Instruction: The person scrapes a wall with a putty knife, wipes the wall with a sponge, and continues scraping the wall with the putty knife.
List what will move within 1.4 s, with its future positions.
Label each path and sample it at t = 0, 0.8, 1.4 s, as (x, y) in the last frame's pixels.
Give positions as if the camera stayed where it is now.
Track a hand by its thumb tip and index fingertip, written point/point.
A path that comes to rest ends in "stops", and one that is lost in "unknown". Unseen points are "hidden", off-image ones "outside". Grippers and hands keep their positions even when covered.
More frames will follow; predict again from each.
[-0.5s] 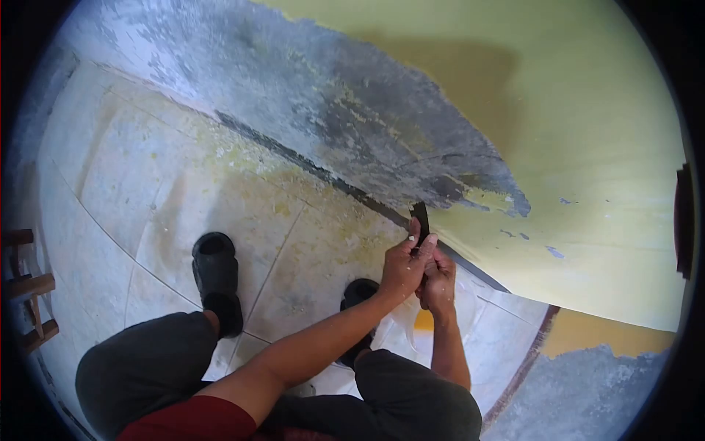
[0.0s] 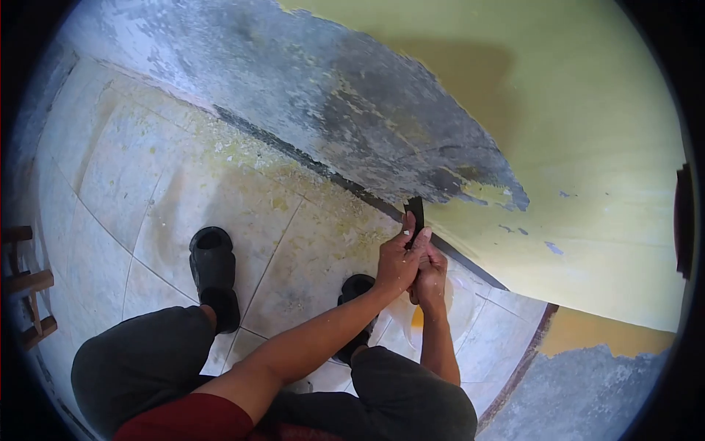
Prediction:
left hand: (427, 232)/(420, 238) (417, 223)/(415, 239) (417, 225)/(416, 240)

